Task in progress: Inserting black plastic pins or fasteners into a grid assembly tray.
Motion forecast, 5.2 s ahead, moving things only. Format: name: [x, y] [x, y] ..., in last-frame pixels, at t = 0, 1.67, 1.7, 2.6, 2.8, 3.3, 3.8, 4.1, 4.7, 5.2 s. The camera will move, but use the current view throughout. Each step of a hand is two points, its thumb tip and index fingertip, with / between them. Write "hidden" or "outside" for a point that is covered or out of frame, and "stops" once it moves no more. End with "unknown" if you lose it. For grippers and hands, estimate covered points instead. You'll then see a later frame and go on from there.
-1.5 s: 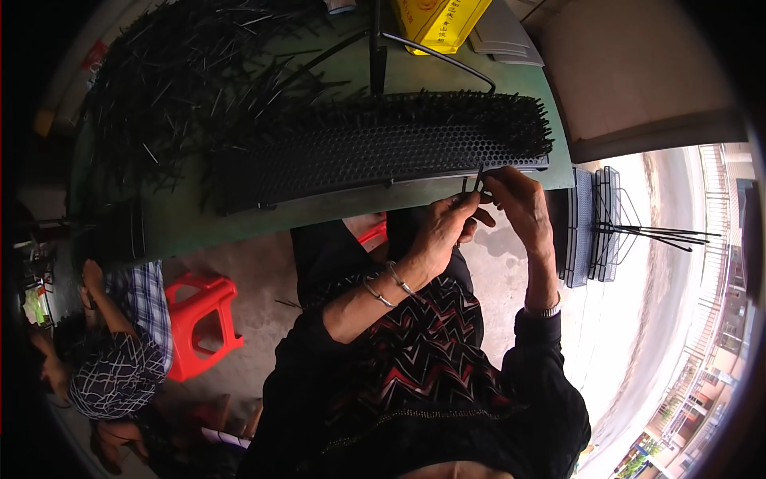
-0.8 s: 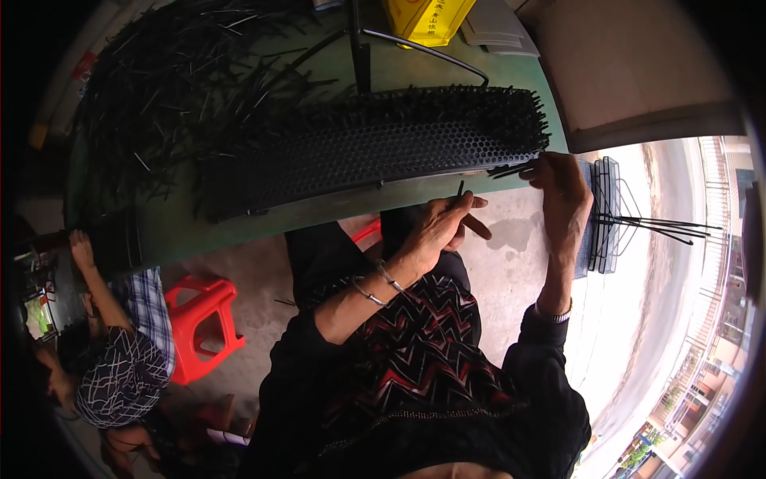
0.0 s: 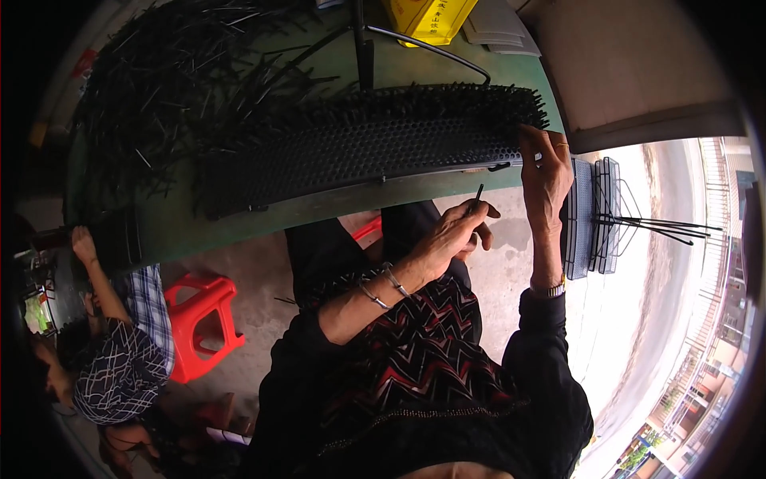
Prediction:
thick bundle of black plastic pins: hidden hidden hidden hidden hidden [192, 109] [221, 93] [223, 94] [191, 89] [186, 91]
left hand: [487, 201]/[498, 219] [254, 187]/[282, 186] [226, 189]/[251, 185] [151, 132]/[159, 141] [157, 119]/[165, 132] [173, 106]/[179, 122] [207, 98]/[217, 103] [198, 93]/[216, 104] [169, 73]/[186, 67] [149, 89]/[162, 86]
right hand: [526, 139]/[526, 128] [425, 152]/[418, 143] [401, 151]/[393, 143] [211, 77]/[224, 76] [197, 83]/[212, 82] [182, 98]/[197, 96] [215, 84]/[233, 83] [216, 102]/[237, 94] [192, 93]/[187, 77] [206, 101]/[217, 75]

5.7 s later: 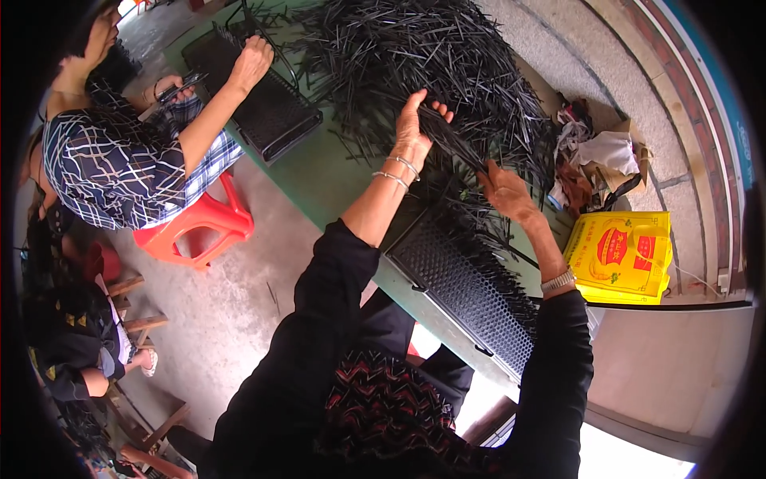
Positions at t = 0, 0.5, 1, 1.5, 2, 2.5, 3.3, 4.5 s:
thick bundle of black plastic pins: [445, 134] [416, 146] [410, 160] [408, 151] [403, 113] [416, 148] [411, 156] [415, 165]
left hand: [423, 89]/[427, 97] [424, 113]/[423, 118] [425, 126]/[425, 131] [425, 117]/[427, 122] [420, 133]/[416, 126] [418, 168]/[404, 155] [421, 178]/[404, 147] [419, 196]/[416, 165]
right hand: [481, 175]/[488, 171] [490, 170]/[493, 160] [474, 189]/[466, 185] [470, 182]/[474, 182] [422, 146]/[448, 131] [396, 144]/[418, 135] [400, 142]/[406, 134] [425, 130]/[413, 136]

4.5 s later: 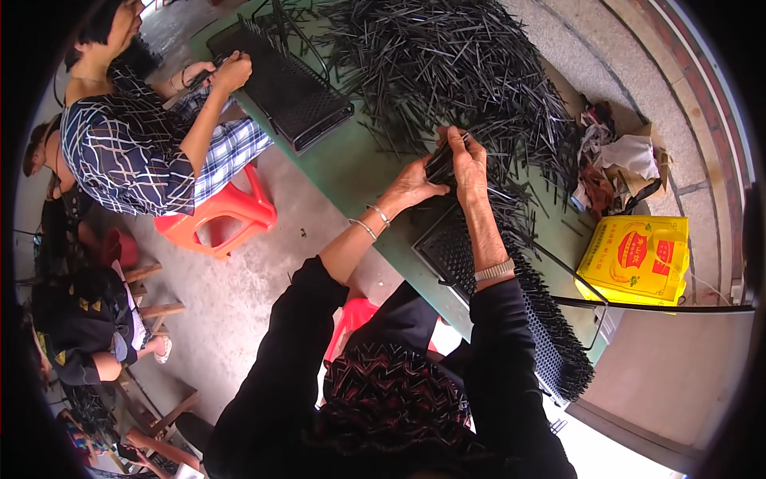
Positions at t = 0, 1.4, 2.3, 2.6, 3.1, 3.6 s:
thick bundle of black plastic pins: [443, 162] [431, 145] [418, 165] [404, 166] [392, 163] [505, 245]
left hand: [446, 192]/[443, 162] [441, 166]/[428, 141] [429, 179]/[416, 151] [422, 177]/[411, 164] [403, 147]/[407, 150] [524, 246]/[530, 244]
right hand: [454, 127]/[441, 133] [466, 109]/[436, 115] [435, 147]/[426, 142] [441, 146]/[431, 147] [501, 179]/[480, 169] [549, 266]/[541, 239]

